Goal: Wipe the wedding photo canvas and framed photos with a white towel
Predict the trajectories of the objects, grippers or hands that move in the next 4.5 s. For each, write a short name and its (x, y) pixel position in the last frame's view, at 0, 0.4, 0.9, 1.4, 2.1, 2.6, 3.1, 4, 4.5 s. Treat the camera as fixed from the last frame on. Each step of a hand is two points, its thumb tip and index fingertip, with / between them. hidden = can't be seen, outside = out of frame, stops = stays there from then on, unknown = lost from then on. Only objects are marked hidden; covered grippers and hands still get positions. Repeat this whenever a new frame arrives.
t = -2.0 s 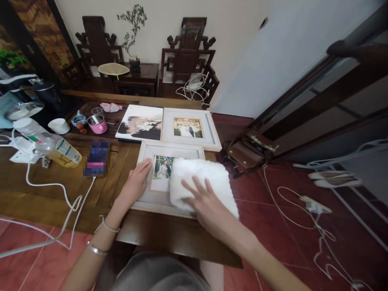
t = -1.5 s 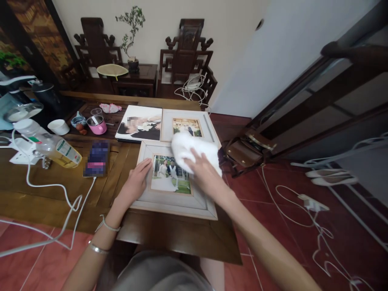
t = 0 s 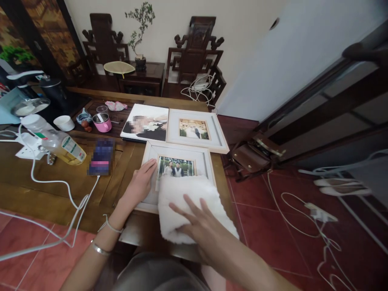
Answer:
white towel: (194, 207) (184, 154) (191, 196) (197, 144) (213, 160) (236, 172) (210, 171) (206, 174) (202, 186)
left hand: (146, 178)/(159, 164) (157, 174)/(159, 157) (153, 172)/(155, 157) (147, 179)/(160, 166) stops
right hand: (200, 234)/(171, 228) (180, 170)/(166, 164) (190, 219)/(173, 219) (206, 170)/(187, 168) (219, 177)/(197, 172) (264, 198)/(239, 195) (211, 193)/(194, 182) (206, 196)/(188, 186) (210, 219)/(182, 207)

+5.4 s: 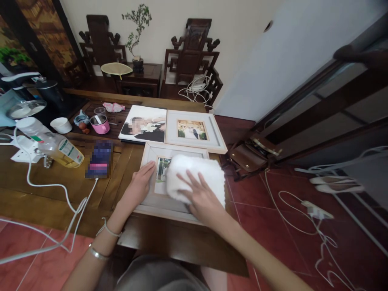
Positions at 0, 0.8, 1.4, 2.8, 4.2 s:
white towel: (195, 179) (195, 207) (188, 170) (225, 192) (242, 169)
right hand: (194, 202)/(175, 192) (206, 237)/(172, 227) (190, 188)/(171, 186) (242, 217)/(209, 209) (269, 193)/(242, 186)

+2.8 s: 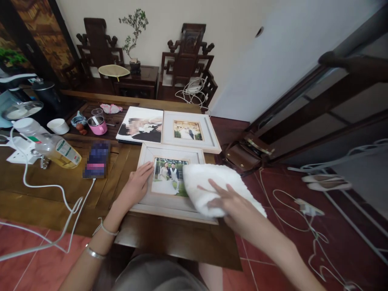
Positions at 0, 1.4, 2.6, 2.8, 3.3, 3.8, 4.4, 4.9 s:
white towel: (219, 190) (234, 167) (198, 155) (198, 164) (199, 188) (200, 181) (200, 148) (202, 216)
right hand: (235, 213)/(205, 207) (259, 189)/(234, 183) (195, 174)/(182, 163) (196, 183)/(181, 173) (210, 213)/(181, 200) (199, 200)/(180, 194) (205, 167)/(186, 160) (201, 238)/(183, 238)

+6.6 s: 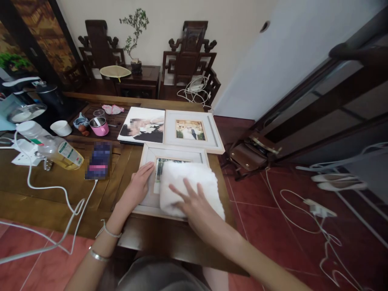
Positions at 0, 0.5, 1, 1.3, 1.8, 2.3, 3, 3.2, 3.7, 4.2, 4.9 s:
white towel: (191, 189) (186, 158) (189, 210) (190, 162) (169, 185) (220, 179) (198, 155) (216, 167) (217, 187) (208, 165) (201, 154)
left hand: (143, 180)/(156, 167) (144, 181)/(157, 167) (145, 180)/(157, 166) (150, 176)/(156, 163) (148, 175)/(151, 158) (145, 182)/(158, 168) (144, 182)/(157, 167) (144, 181)/(157, 167) stops
right hand: (192, 213)/(170, 205) (185, 178)/(167, 169) (195, 239)/(169, 235) (193, 182)/(170, 171) (165, 208)/(156, 208) (240, 204)/(207, 193) (203, 168)/(183, 164) (219, 184)/(197, 176) (224, 211)/(196, 197) (207, 184)/(190, 174) (197, 172)/(182, 160)

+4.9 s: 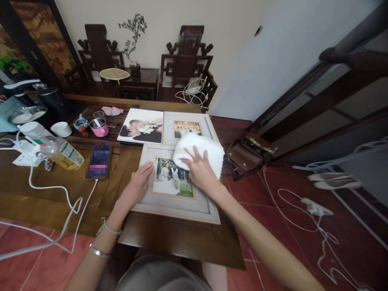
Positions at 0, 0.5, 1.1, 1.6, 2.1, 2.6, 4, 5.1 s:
white towel: (199, 154) (199, 211) (190, 171) (186, 170) (182, 190) (186, 159) (214, 185) (192, 216)
right hand: (195, 170)/(180, 160) (203, 242)/(175, 234) (190, 193)/(171, 186) (186, 190)/(166, 182) (185, 215)/(162, 210) (185, 175)/(168, 166) (217, 209)/(192, 197) (203, 249)/(168, 242)

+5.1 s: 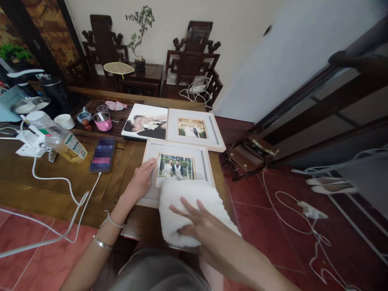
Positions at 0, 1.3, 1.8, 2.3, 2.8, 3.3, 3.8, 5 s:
white towel: (195, 212) (208, 158) (174, 149) (218, 142) (217, 207) (203, 149) (194, 196) (184, 153)
right hand: (205, 243)/(171, 235) (209, 177)/(190, 167) (176, 165)/(157, 158) (214, 160)/(198, 151) (226, 237)/(193, 223) (196, 163)/(183, 154) (197, 224)/(172, 211) (180, 167)/(167, 159)

